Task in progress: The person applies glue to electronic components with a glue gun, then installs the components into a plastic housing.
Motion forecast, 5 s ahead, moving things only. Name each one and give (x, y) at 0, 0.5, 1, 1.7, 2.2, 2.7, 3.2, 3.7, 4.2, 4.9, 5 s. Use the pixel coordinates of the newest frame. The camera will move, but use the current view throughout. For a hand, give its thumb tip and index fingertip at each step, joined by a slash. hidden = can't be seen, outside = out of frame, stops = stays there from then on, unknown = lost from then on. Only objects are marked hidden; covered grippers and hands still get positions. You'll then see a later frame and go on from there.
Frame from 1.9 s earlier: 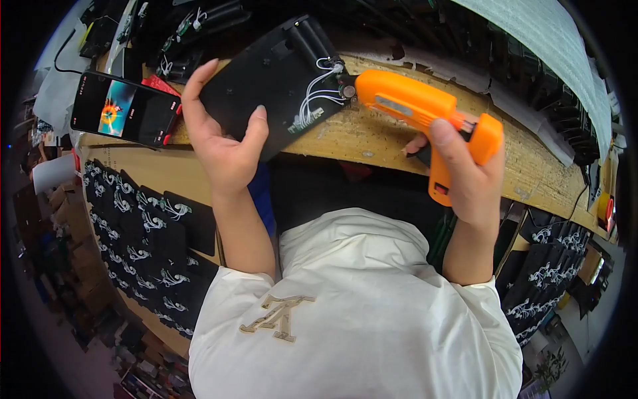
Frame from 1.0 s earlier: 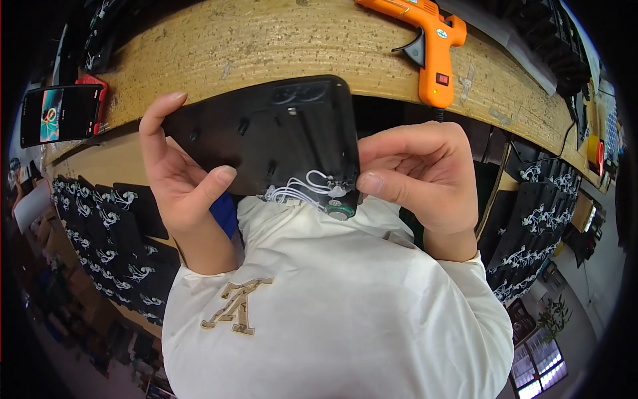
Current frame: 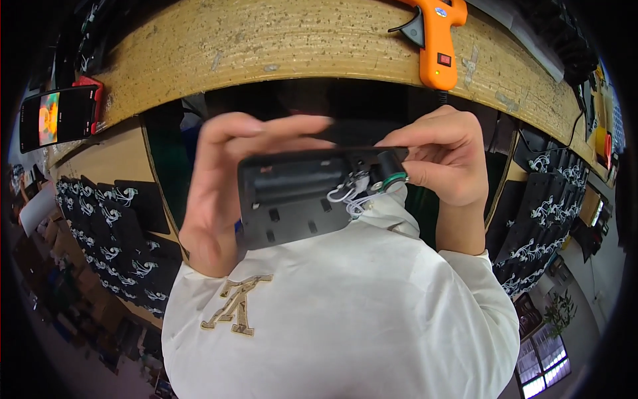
black plastic housing with white wires: (309, 192) (323, 225) (326, 224) (331, 229) (329, 228) (327, 228) (320, 223) (305, 205) (311, 210) (322, 213) (322, 213)
left hand: (217, 261)/(271, 113) (294, 327)/(369, 168) (291, 315)/(361, 181) (290, 322)/(373, 183) (287, 315)/(373, 187) (277, 317)/(371, 184) (271, 308)/(352, 158) (266, 290)/(308, 127) (297, 297)/(327, 148) (309, 306)/(347, 157) (316, 305)/(346, 159)
right hand: (397, 169)/(379, 145) (387, 173)/(366, 158) (386, 175)/(367, 162) (394, 182)/(374, 172) (394, 180)/(372, 171) (396, 182)/(374, 172) (392, 180)/(367, 163) (372, 184)/(371, 164) (367, 180)/(366, 160) (376, 190)/(380, 167) (377, 191)/(381, 167)

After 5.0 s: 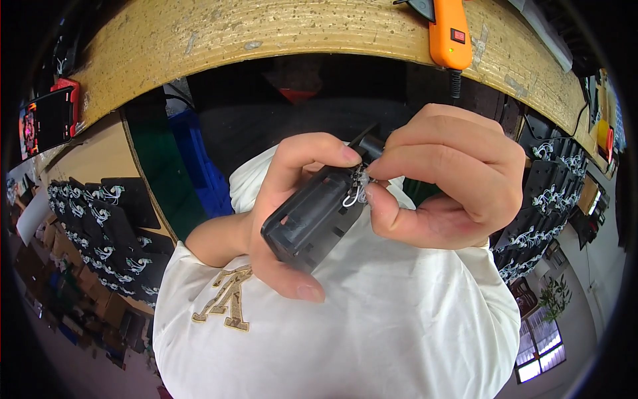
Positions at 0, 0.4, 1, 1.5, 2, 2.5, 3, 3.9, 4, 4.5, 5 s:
left hand: (313, 308)/(342, 145) (315, 305)/(345, 150) (317, 302)/(352, 151) (317, 296)/(348, 150) (313, 293)/(340, 150) (299, 294)/(322, 137) (312, 301)/(329, 145) (311, 298)/(336, 153) (308, 299)/(335, 153) (314, 296)/(337, 151) (318, 291)/(342, 151)
right hand: (379, 181)/(384, 156) (375, 187)/(387, 161) (382, 182)/(387, 162) (379, 181)/(388, 164) (379, 185)/(383, 167) (389, 182)/(397, 163) (368, 175)/(370, 156) (365, 180)/(377, 161) (365, 177)/(378, 161) (368, 174)/(379, 162) (369, 175)/(385, 168)

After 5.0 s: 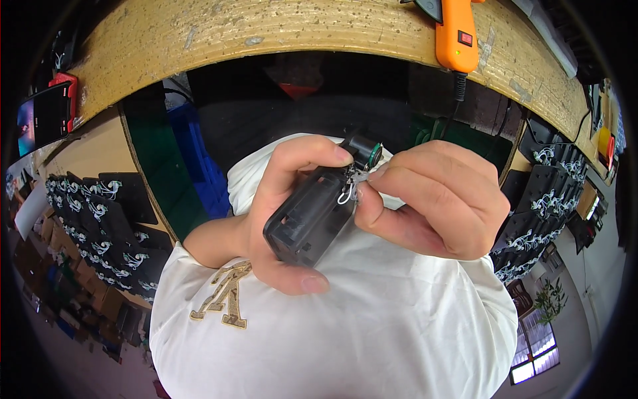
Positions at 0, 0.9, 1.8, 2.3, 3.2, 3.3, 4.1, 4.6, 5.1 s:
left hand: (316, 292)/(344, 152) (318, 290)/(338, 144) (319, 286)/(333, 139) unknown
right hand: (370, 177)/(388, 171) (362, 169)/(379, 159) (370, 175)/(384, 170) unknown

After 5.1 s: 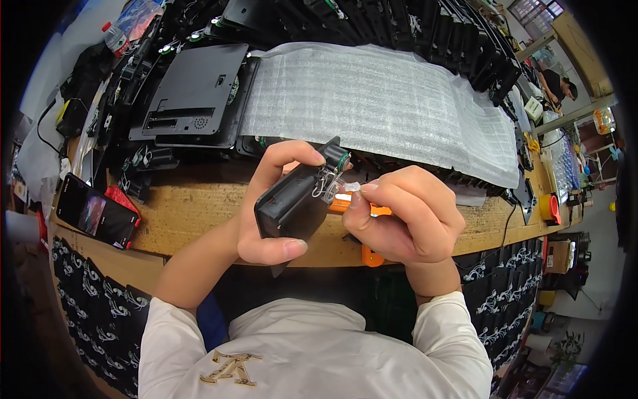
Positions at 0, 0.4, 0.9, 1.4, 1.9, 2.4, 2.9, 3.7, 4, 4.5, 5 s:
black plastic housing with white wires: (296, 201) (298, 199) (303, 195) (303, 193) (305, 198) (302, 196) (302, 205) stops
left hand: (296, 245)/(314, 148) (300, 251)/(316, 158) (309, 244)/(316, 160) (309, 238)/(315, 157) (312, 243)/(321, 164) (302, 243)/(317, 156) (296, 260)/(317, 170) (309, 258)/(327, 176) (311, 258)/(330, 174) (311, 257)/(325, 172) (312, 257)/(324, 169)
right hand: (361, 187)/(371, 181) (351, 179)/(358, 179) (346, 183)/(353, 183) (348, 181)/(355, 180) (348, 187)/(352, 188) (353, 176)/(357, 175) (352, 190)/(355, 188) (351, 193)/(352, 191) (354, 193)/(358, 193) (348, 192)/(351, 189) (345, 191)/(354, 184)

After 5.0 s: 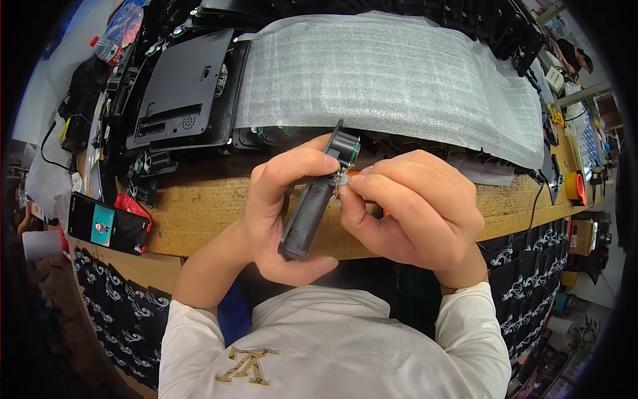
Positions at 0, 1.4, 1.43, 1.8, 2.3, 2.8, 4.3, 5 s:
left hand: (326, 256)/(330, 160) (316, 262)/(324, 163) (316, 261)/(323, 161) (314, 259)/(319, 155) (326, 256)/(335, 161) (324, 258)/(336, 166) (319, 256)/(325, 159) (324, 257)/(333, 162)
right hand: (358, 183)/(367, 177) (372, 195)/(385, 190) (371, 196)/(385, 191) (368, 190)/(373, 190) (364, 197)/(384, 185) (365, 187)/(378, 183) (368, 187)/(375, 186) (361, 183)/(372, 181)

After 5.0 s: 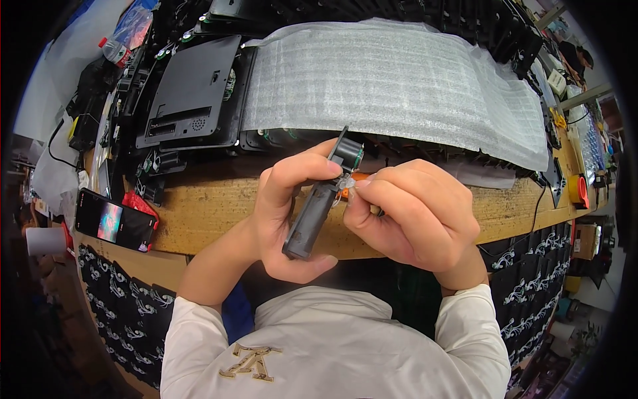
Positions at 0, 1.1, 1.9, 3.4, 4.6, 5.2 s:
black plastic housing with white wires: (316, 205) (319, 207) (313, 208) (317, 223) (336, 309) (353, 307)
left hand: (326, 255)/(335, 162) (322, 259)/(335, 170) (323, 251)/(336, 169) (323, 271)/(340, 188) (339, 329)/(341, 272) (351, 331)/(355, 276)
right hand: (362, 183)/(371, 181) (360, 191)/(369, 190) (356, 186)/(369, 182) (359, 209)/(370, 203) (373, 302)/(384, 307) (384, 295)/(394, 300)

